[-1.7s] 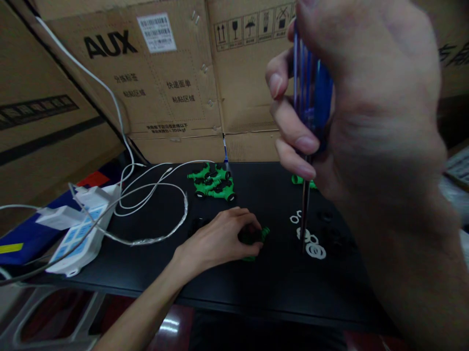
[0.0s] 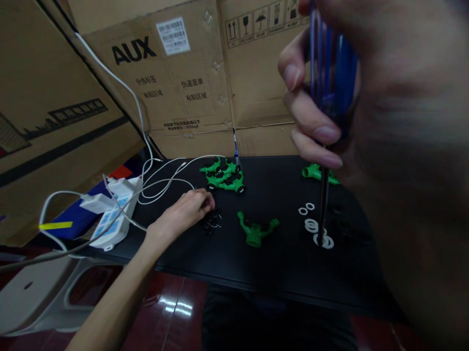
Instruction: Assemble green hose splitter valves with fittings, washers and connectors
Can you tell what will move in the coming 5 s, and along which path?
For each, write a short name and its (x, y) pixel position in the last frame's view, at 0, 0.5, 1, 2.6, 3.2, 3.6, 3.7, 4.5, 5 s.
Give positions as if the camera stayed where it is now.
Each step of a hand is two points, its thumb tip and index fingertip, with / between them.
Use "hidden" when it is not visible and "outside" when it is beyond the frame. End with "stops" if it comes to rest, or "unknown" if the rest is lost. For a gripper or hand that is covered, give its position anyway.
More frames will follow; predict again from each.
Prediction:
blue-handled screwdriver: (328, 132) (321, 135) (318, 136) hidden (272, 151) (273, 151) (271, 150) (273, 152) (262, 153)
small screw: (210, 198) (229, 190) (270, 218) (272, 222) (268, 223) (266, 221) (266, 221) (266, 221) hidden
left hand: (210, 207)/(212, 209) (231, 191)/(228, 193) (266, 219)/(272, 218) (268, 231)/(272, 222) (265, 227)/(268, 223) stops

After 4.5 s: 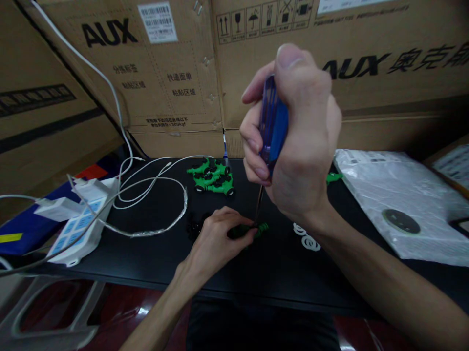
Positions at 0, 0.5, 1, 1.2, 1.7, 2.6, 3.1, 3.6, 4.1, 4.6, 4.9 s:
blue-handled screwdriver: (270, 156) (259, 156) (251, 161) (254, 156) (258, 153) (249, 164) (245, 150) (236, 155) (245, 165) stops

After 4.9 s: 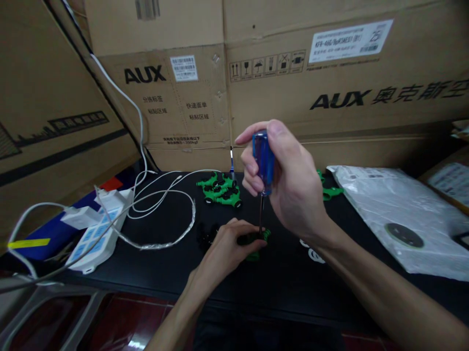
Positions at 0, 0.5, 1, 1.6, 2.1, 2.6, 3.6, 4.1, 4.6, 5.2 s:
blue-handled screwdriver: (265, 180) (272, 177) (275, 174) (270, 177) (265, 187) (286, 159) (247, 102) (291, 100) (463, 230) (393, 249)
left hand: (266, 243)/(267, 237) (265, 243)/(266, 235) (265, 242)/(266, 237) (265, 242)/(266, 238) (262, 238)/(261, 235) (261, 238)/(263, 240) (265, 246)/(267, 238) (262, 245)/(267, 239) (273, 250)/(276, 240) (322, 265)/(324, 253)
right hand: (268, 123)/(249, 145) (284, 122)/(262, 137) (284, 122)/(267, 130) (245, 128)/(241, 150) (248, 153)/(256, 178) (278, 114)/(263, 141) (256, 129)/(253, 148) (261, 147)/(261, 159) outside/(444, 264) (419, 305)/(381, 266)

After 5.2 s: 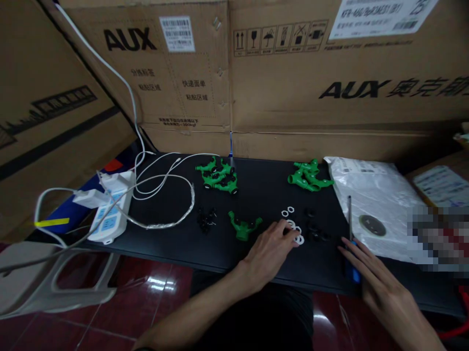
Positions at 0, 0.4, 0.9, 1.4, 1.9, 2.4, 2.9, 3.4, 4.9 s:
blue-handled screwdriver: (353, 244) (341, 242) (344, 231) stops
green Y-shaped hose splitter: (243, 228) (243, 228) (245, 229) (249, 224) (258, 218) (255, 216) (255, 214) (256, 214) (314, 232)
left hand: (298, 246)/(302, 237) (295, 244)/(300, 236) (246, 227)/(252, 216) (257, 227)/(257, 220) (263, 223)/(267, 212) (264, 218)/(266, 211) (260, 215)/(264, 211) (256, 217)/(257, 222) (277, 221)/(286, 208)
right hand: (362, 274)/(343, 249) (355, 265)/(343, 243) (297, 216)/(295, 216) (296, 213)/(294, 216) (268, 212)/(269, 216) (264, 214)/(265, 214) (264, 216)/(262, 214) (261, 218)/(259, 216) (325, 218)/(309, 214)

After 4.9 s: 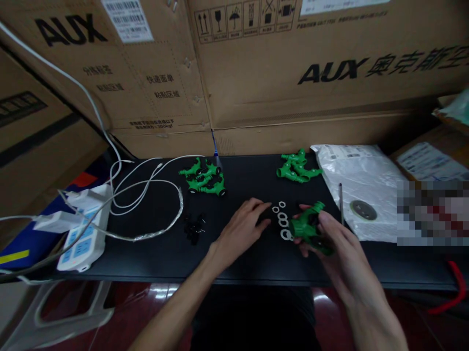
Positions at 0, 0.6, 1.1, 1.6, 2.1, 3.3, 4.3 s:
green Y-shaped hose splitter: (307, 227) (312, 243) (278, 233) (245, 240) (247, 239) (240, 243) (236, 233)
small white washer: (276, 209) (269, 218) (260, 215) (246, 216) (248, 220) hidden hidden
left hand: (269, 220)/(276, 206) (275, 229)/(278, 219) (264, 219)/(261, 216) (246, 219)/(248, 218) (246, 221)/(249, 222) (241, 220)/(243, 219) (232, 231)/(230, 221)
right hand: (315, 213)/(300, 209) (322, 227)/(303, 220) (279, 219)/(268, 216) (244, 225)/(236, 227) (247, 221)/(238, 227) (244, 234)/(240, 228) (282, 222)/(280, 219)

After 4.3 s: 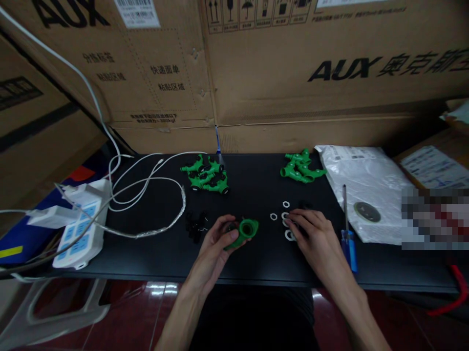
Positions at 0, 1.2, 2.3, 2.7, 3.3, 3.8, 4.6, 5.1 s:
green Y-shaped hose splitter: (241, 233) (239, 235) (239, 236) (245, 215) (244, 199) (243, 201) (242, 200) (248, 194)
large white washer: (289, 235) (246, 236) (246, 240) (239, 209) hidden hidden hidden hidden
left hand: (237, 231)/(235, 220) (243, 238)/(243, 231) (239, 242)/(243, 238) (249, 218)/(248, 204) (252, 206)/(252, 189) (253, 205)/(253, 191) (252, 204)/(253, 188) (241, 187)/(237, 177)
right hand: (287, 222)/(284, 219) (251, 241)/(250, 226) (248, 246)/(238, 236) (307, 205)/(307, 196) (266, 195)/(258, 185) (261, 202)/(257, 194) (262, 205)/(260, 194) (266, 212)/(260, 193)

